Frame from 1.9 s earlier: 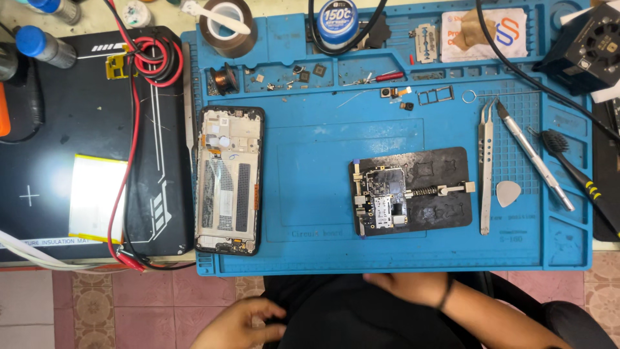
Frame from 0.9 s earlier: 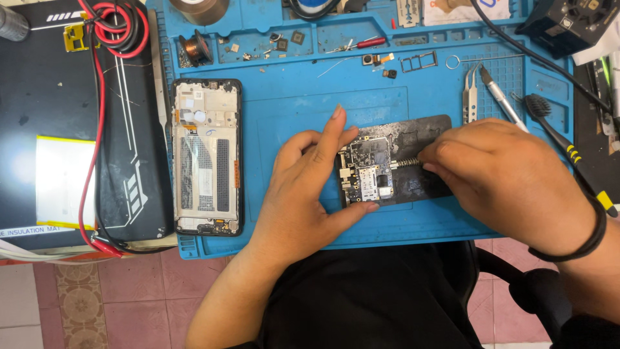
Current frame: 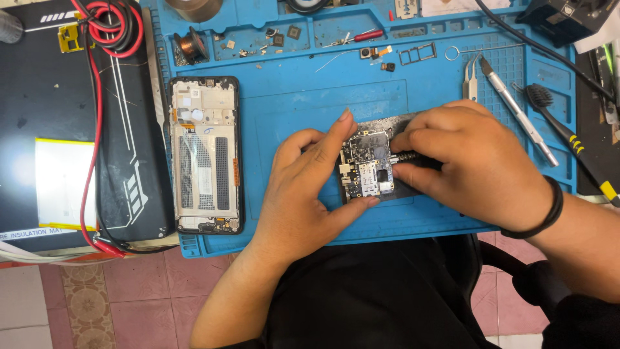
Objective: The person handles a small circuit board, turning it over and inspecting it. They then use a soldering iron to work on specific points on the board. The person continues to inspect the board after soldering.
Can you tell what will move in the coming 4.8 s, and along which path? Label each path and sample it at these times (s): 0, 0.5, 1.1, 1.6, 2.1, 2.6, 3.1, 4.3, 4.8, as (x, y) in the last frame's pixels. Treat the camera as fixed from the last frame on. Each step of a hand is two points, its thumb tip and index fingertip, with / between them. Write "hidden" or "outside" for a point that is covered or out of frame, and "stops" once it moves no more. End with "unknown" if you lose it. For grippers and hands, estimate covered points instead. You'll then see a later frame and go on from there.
small black phone circuit board: (368, 166) (373, 169) (421, 140) (439, 137) (504, 113) (467, 84) (450, 87) (413, 68) (405, 76)
left hand: (373, 203)/(348, 113) (377, 208)/(353, 118) (389, 184)/(357, 110) (385, 151)/(377, 94) (421, 187)/(405, 67) (414, 167)/(398, 53) (403, 158)/(386, 56) (377, 127)/(350, 45) (377, 129)/(350, 52)
right hand: (399, 177)/(399, 149) (407, 180)/(400, 135) (437, 156)/(434, 144) (456, 175)/(499, 67) (520, 166)/(597, 20) (498, 141)/(548, 13) (477, 141)/(518, 22) outside unknown

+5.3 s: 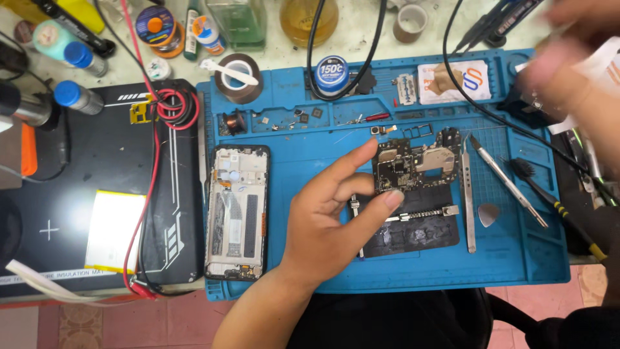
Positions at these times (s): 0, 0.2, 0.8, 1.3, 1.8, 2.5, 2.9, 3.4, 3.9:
small black phone circuit board: (416, 164) (429, 172) stops
left hand: (394, 205)/(374, 146) (405, 212)/(384, 148) (395, 212)/(383, 151) (394, 215)/(380, 149) (393, 214)/(383, 153) (392, 214)/(384, 157) (394, 213)/(383, 146) stops
right hand: (490, 124)/(523, 24) (444, 214)/(458, 118) (432, 201)/(466, 128) (437, 207)/(464, 133) (440, 208)/(480, 139) (440, 207)/(478, 141) (433, 205)/(472, 132) (431, 206)/(464, 130) (431, 201)/(463, 134)

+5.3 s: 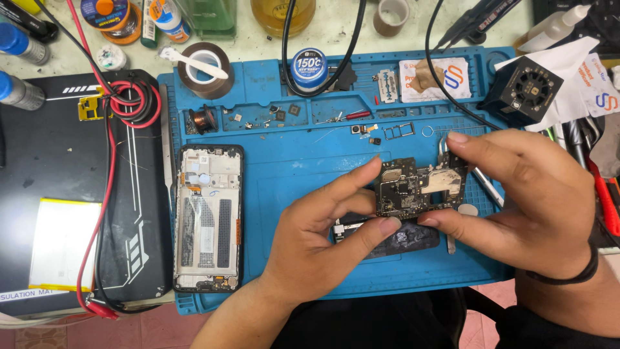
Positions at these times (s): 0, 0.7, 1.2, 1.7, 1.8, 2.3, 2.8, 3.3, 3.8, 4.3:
right hand: (424, 220)/(463, 139) (424, 218)/(453, 140) (423, 219)/(451, 140) (423, 218)/(452, 140) (422, 217)/(451, 139) (424, 215)/(454, 139) (425, 213)/(459, 132) (426, 218)/(458, 136) (428, 215)/(460, 133) (427, 216)/(460, 131)

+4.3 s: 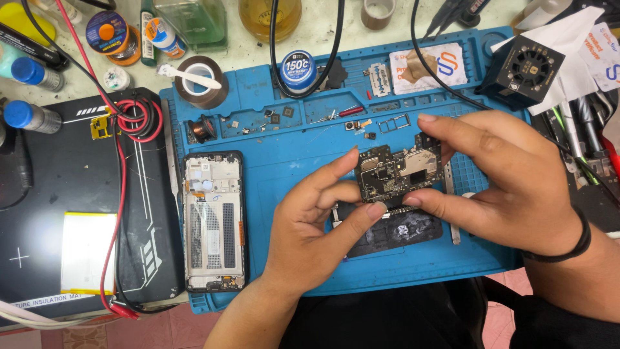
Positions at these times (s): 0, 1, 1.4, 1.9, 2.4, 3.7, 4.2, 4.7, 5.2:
small black phone circuit board: (399, 172) (401, 175) (402, 176) (403, 175) (400, 174) (403, 176) (423, 193) (400, 190) (390, 174)
left hand: (375, 218)/(355, 155) (376, 221)/(354, 152) (378, 222)/(356, 152) (377, 222)/(356, 154) (377, 224)/(357, 155) (376, 222)/(357, 156) (395, 239)/(384, 166) (361, 201)/(369, 170) (358, 203)/(348, 148)
right hand: (409, 204)/(428, 118) (410, 206)/(427, 125) (411, 210)/(428, 126) (412, 208)/(429, 125) (410, 209)/(426, 125) (422, 211)/(438, 129) (429, 242)/(431, 151) (385, 220)/(400, 136) (397, 211)/(412, 127)

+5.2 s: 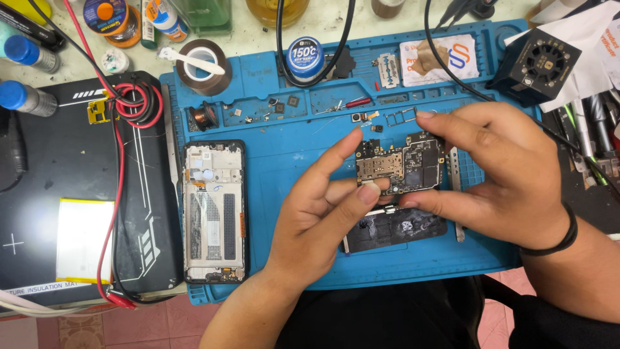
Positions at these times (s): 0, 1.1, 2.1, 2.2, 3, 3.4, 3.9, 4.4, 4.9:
small black phone circuit board: (400, 166) (409, 176) (404, 171) (397, 175) (399, 175) (387, 176) (384, 176) (385, 177) (380, 170)
left hand: (365, 196)/(356, 138) (370, 213)/(364, 147) (390, 221)/(358, 143) (395, 227)/(361, 137) (376, 204)/(355, 154) (371, 205)/(355, 155) (372, 209)/(360, 160) (371, 211)/(361, 166) (364, 200)/(348, 156)
right hand: (405, 205)/(427, 117) (412, 214)/(440, 124) (436, 180)/(432, 119) (417, 197)/(410, 115) (436, 174)/(432, 147) (410, 184)/(418, 167) (399, 183)/(410, 160) (401, 186)/(407, 159) (412, 177)/(419, 139)

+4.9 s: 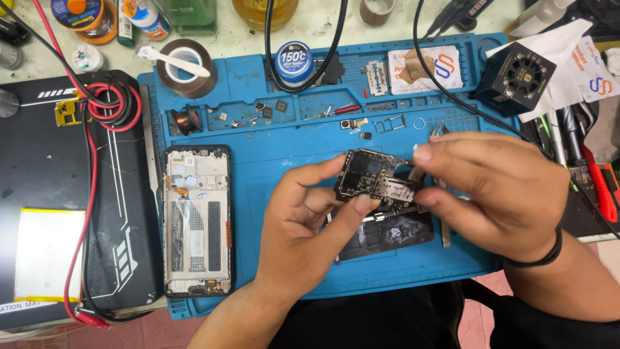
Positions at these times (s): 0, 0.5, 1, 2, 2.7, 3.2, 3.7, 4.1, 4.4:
small black phone circuit board: (379, 181) (335, 156) (331, 157) (354, 165) (380, 179) (392, 186) (396, 187) (388, 187) (392, 192)
left hand: (360, 211)/(343, 165) (325, 184)/(300, 147) (324, 185)/(299, 148) (342, 193)/(321, 151) (358, 209)/(339, 162) (367, 223)/(350, 170) (371, 221)/(360, 159) (368, 223)/(356, 162) (370, 225)/(358, 165)
right hand: (412, 190)/(422, 151) (406, 124)/(405, 123) (430, 117)/(434, 127) (515, 192)/(512, 171) (390, 216)/(418, 151) (399, 224)/(449, 157) (392, 236)/(449, 168) (389, 236)/(444, 170) (390, 235)/(446, 175)

